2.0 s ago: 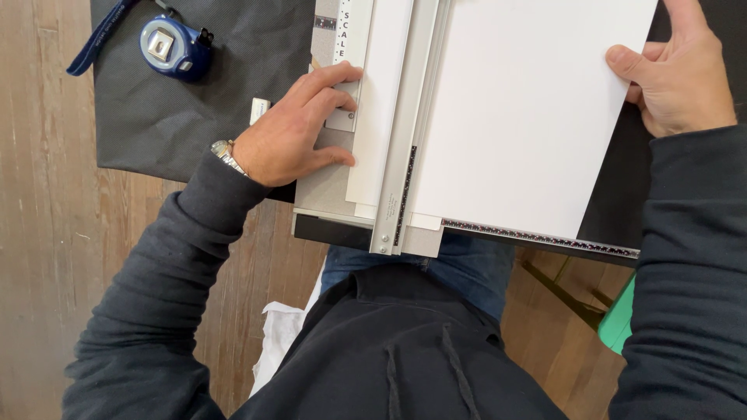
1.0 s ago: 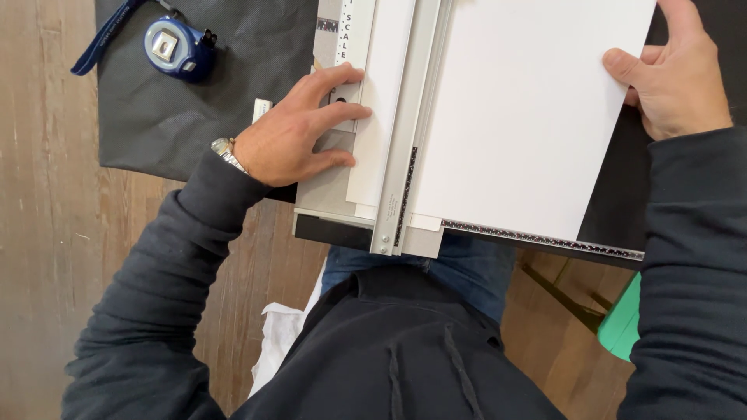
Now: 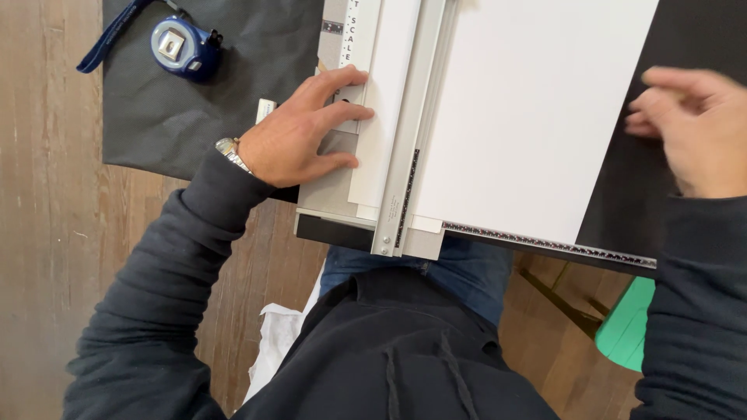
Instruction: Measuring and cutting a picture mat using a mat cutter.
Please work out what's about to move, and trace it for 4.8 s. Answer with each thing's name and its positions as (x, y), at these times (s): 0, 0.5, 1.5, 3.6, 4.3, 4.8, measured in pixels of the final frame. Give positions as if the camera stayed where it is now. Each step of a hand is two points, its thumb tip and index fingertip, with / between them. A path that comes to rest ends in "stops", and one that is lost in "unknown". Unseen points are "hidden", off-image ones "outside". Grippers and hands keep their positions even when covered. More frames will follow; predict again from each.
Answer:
left hand: (351, 164)/(367, 113) (357, 161)/(363, 104) (354, 172)/(361, 114) (349, 143)/(339, 93) (350, 150)/(341, 98) (359, 175)/(348, 129)
right hand: (644, 88)/(646, 70) outside outside unknown

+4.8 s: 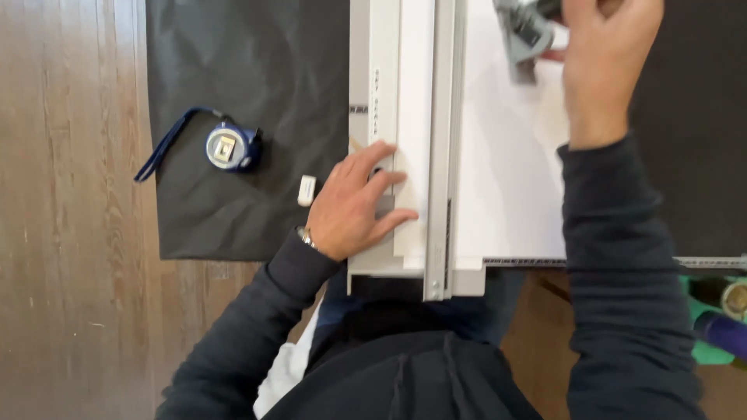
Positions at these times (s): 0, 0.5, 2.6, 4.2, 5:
grey cutter head with black handle: (528, 33) (480, 221) hidden (507, 145) (496, 332)
left hand: (412, 219)/(397, 180) (416, 237)/(398, 202) (445, 176)/(441, 96) unknown
right hand: outside/(578, 5) (478, 200)/(515, 185) (531, 35)/(542, 29) (502, 128)/(522, 130) (484, 305)/(508, 289)

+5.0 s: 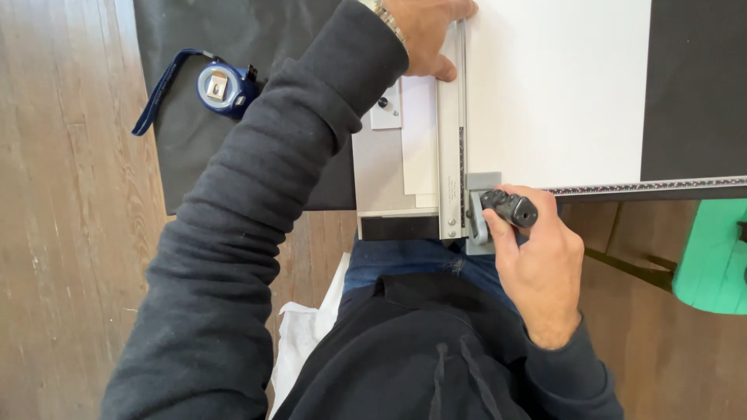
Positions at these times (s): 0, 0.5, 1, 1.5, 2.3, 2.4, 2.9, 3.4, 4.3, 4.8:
large white mat board: (554, 64) (554, 64) (554, 64) (554, 64) (554, 64) (554, 64) (554, 64) outside outside outside
grey cutter head with black handle: (490, 210) (692, 68) outside outside outside stops
left hand: (455, 70)/(463, 5) (439, 62)/outside (406, 77)/outside (387, 71)/(356, 16) (398, 78)/(376, 34) (399, 80)/(376, 36) (401, 79)/(378, 36) (402, 82)/(379, 39) stops

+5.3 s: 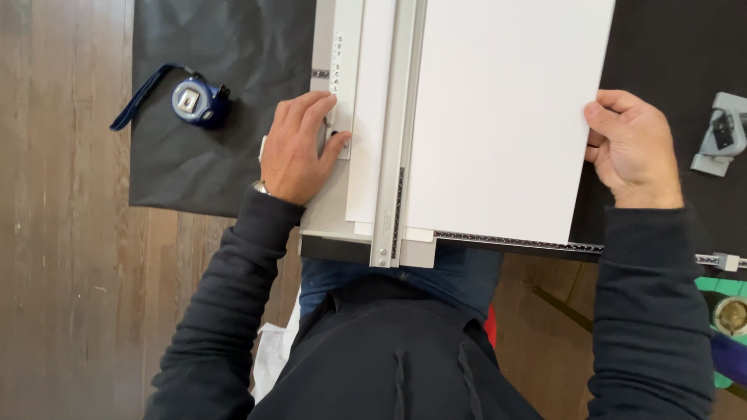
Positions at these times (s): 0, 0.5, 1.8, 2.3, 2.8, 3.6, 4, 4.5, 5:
large white mat board: (502, 105) (501, 108) (520, 109) (573, 83) (594, 104) (517, 53) stops
narrow white mat board strip: (370, 93) (370, 93) (370, 93) (370, 93) (370, 93) (370, 93) (415, 72) (219, 28) (211, 9)
long aluminium guide rail: (399, 99) (399, 99) (358, 108) (355, 114) (362, 106) (366, 104) (367, 101) (375, 111) (372, 18)
left hand: (347, 135)/(331, 99) (349, 139)/(331, 109) (353, 196)/(363, 195) (356, 199)/(366, 195) (361, 200)/(368, 200) (371, 204)/(372, 198) (372, 202)/(372, 198) (381, 208)/(367, 203) (373, 207)/(361, 199)
right hand: (591, 104)/(581, 99) (587, 104)/(572, 102) (614, 104)/(598, 97) (631, 150)/(631, 133) (694, 107)/(675, 88) (427, 128)/(419, 124) (467, 111)/(467, 111) (297, 29)/(304, 51) outside/(255, 13)

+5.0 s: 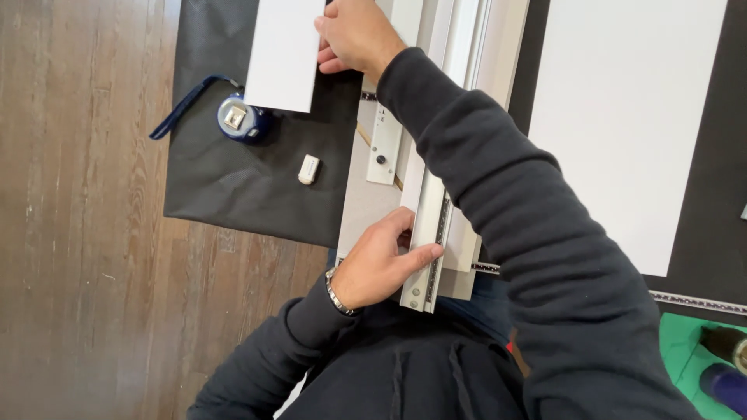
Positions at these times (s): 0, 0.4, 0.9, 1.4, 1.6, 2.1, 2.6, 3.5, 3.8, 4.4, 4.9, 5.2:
large white mat board: (624, 123) (624, 123) (624, 123) (650, 154) (651, 153) (657, 162) (710, 164) (655, 174) (645, 174) (618, 166) (605, 180) (601, 182)
narrow white mat board strip: (286, 35) (335, 138) stops
long aluminium guide rail: (460, 58) (446, 127) (458, 132) (466, 135) (473, 139) (473, 139) (463, 147) (460, 152) (461, 156) (467, 155) (472, 164) (461, 164)
left hand: (439, 250)/(421, 237) (439, 247)/(417, 237) (448, 252)/(418, 243) (452, 250)/(420, 246) (488, 253)/(468, 249) (526, 283)/(518, 249) (452, 247)/(435, 205) (467, 262)/(427, 211) (465, 262)/(432, 215) (465, 257)/(440, 211) (465, 259)/(438, 215) (461, 257)/(432, 214)
right hand: (318, 17)/(317, 31) (499, 70)/(506, 46) (670, 165)/(725, 156) (683, 154)/(729, 142) (696, 150)/(731, 142) (734, 132)/(709, 142) outside (641, 251)/(645, 220) (631, 247)/(625, 221) (665, 243)/(671, 223) (584, 128)/(619, 110) (599, 119)/(612, 117)

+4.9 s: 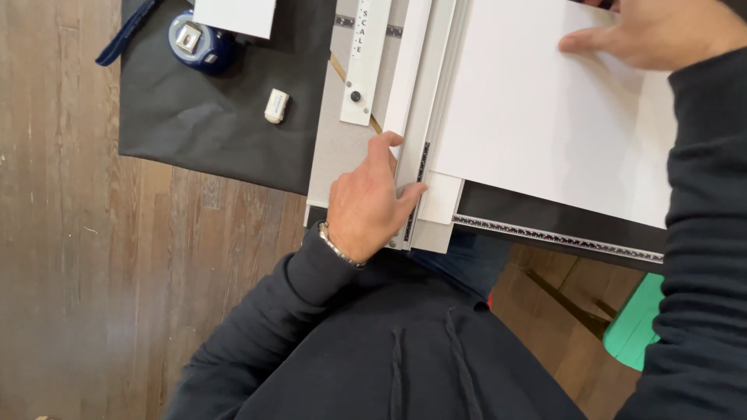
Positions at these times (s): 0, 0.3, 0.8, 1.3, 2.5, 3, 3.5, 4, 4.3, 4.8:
large white mat board: (578, 105) (575, 110) (572, 130) (570, 130) (566, 131) (563, 129) (568, 131) stops
long aluminium guide rail: (434, 82) (422, 83) (422, 89) (421, 90) (419, 93) (415, 93) (421, 93) stops
left hand: (421, 188)/(393, 139) (417, 186)/(386, 138) (416, 185)/(390, 143) (406, 177)/(391, 144) (406, 178)/(391, 145) (401, 175)/(386, 141) (407, 179)/(392, 143) stops
right hand: (563, 42)/(602, 21) (581, 34)/(596, 34) (566, 53)/(550, 29) (563, 53)/(555, 34) (565, 52)/(576, 44) (562, 50)/(580, 37) (564, 51)/(582, 37) (563, 52)/(577, 43) (563, 55)/(574, 55) (564, 53)/(576, 51)

